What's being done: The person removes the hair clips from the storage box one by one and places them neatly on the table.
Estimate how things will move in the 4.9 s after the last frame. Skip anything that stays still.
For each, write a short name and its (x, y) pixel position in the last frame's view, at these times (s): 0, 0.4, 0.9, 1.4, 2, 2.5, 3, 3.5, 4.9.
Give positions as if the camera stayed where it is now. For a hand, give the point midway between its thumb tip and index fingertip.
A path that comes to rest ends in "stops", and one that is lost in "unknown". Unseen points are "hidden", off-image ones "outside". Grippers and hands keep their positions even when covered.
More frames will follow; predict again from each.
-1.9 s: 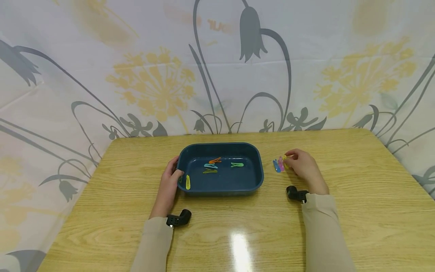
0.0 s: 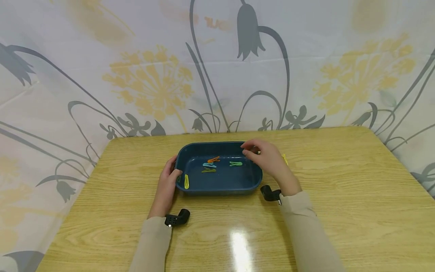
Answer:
light green hair clip: (236, 164) (236, 164) (233, 164) hidden hidden (234, 163) (234, 158) (242, 156) (272, 152)
right hand: (244, 150) (236, 157) (233, 163) (234, 166) (235, 168) (233, 166) (232, 156) (239, 151) (271, 143)

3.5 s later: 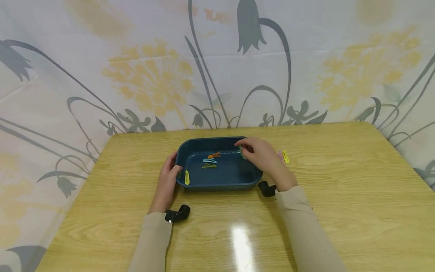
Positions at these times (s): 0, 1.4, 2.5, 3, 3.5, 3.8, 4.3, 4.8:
light green hair clip: (242, 153) (272, 148) (288, 153) (291, 158) stops
right hand: (240, 148) (272, 140) (290, 146) (293, 152) (294, 154) (296, 156) (290, 152) (290, 152)

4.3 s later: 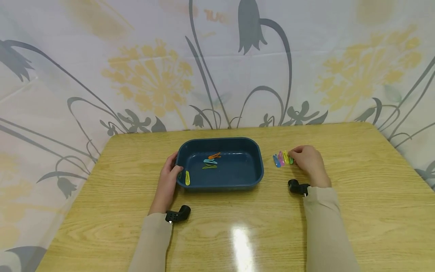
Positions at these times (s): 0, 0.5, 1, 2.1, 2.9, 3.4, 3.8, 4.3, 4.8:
right hand: (291, 152) (291, 152) (291, 149) (254, 141) (215, 171) (204, 181) (198, 184) (202, 186) (206, 179)

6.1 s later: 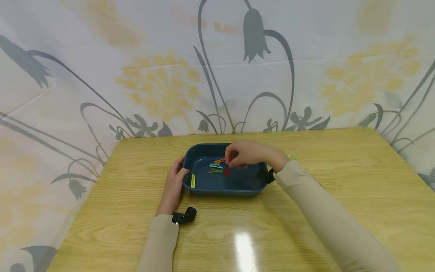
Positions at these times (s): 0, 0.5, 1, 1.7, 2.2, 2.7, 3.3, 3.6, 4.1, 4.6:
red hair clip: (228, 169) (240, 165) (253, 163) (271, 158) (279, 156) (287, 155) (297, 157) (299, 159) (303, 161) (300, 163)
right hand: (231, 165) (244, 160) (258, 159) (275, 158) (284, 153) (291, 152) (302, 153) (306, 155) (307, 157) (307, 160)

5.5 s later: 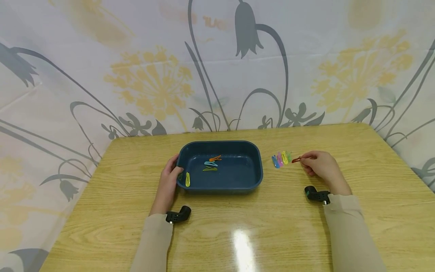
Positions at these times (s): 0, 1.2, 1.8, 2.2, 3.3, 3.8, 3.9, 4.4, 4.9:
right hand: (302, 159) (298, 148) (289, 147) (282, 147) (254, 155) (235, 155) (232, 157) (219, 159) (205, 163)

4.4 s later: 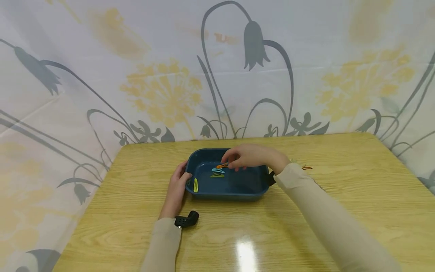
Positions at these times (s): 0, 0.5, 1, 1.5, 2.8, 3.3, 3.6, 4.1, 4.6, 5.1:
yellow hair clip: (196, 185) (196, 185) (196, 185) (196, 185) hidden (202, 178) (205, 176) (212, 173) (221, 167) (231, 167)
right hand: (227, 165) (213, 169) (202, 177) (198, 181) unknown

